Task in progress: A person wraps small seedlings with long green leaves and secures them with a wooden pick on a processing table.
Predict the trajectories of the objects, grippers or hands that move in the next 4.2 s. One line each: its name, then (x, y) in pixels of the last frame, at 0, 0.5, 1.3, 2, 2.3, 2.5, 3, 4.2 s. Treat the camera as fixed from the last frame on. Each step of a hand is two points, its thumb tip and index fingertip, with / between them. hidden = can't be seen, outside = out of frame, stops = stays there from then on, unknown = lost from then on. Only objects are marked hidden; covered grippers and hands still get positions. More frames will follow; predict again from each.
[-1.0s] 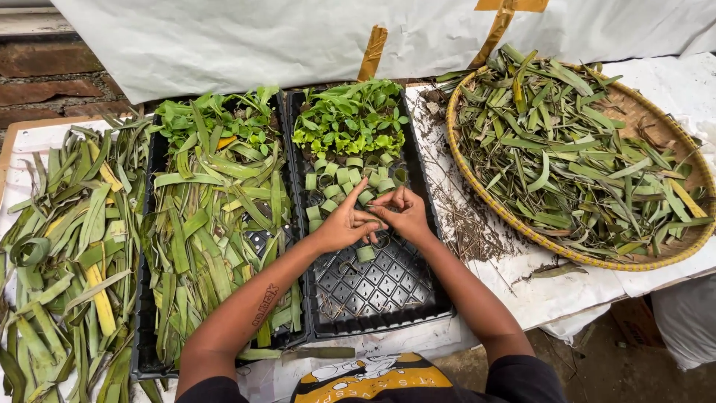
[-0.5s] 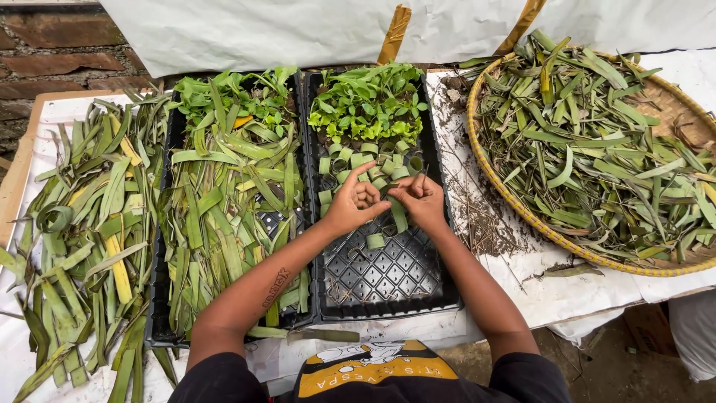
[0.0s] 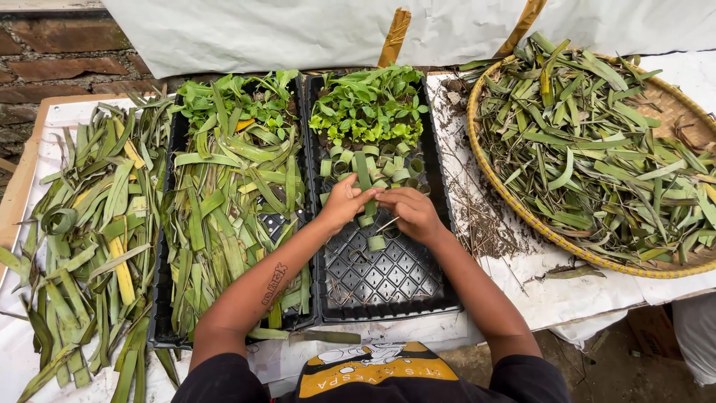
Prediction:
green leaf strip: (364, 179) (358, 176) (377, 186) (386, 192) (389, 197) (389, 198) (389, 199) (386, 188)
left hand: (376, 190)/(371, 171) (376, 188)/(364, 162) (376, 190)/(372, 158) (382, 195)/(388, 173) (379, 197)/(388, 171) (379, 197)/(389, 172) (381, 198)/(393, 181) (373, 186)/(359, 157)
right hand: (382, 198)/(397, 216) (378, 205)/(396, 220) (381, 202)/(407, 194) (382, 201)/(409, 193) (388, 194)/(412, 190) (392, 192)/(414, 190) (393, 189)/(413, 192) (383, 194)/(411, 189)

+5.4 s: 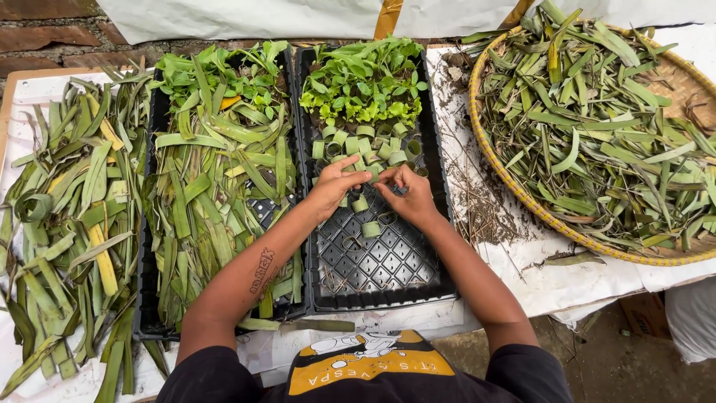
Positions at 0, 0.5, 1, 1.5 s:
left hand: (372, 176)/(358, 156) (377, 177)/(357, 140) stops
right hand: (376, 183)/(398, 188) (379, 181)/(407, 180) (377, 182)/(404, 182) (381, 183)/(410, 177)

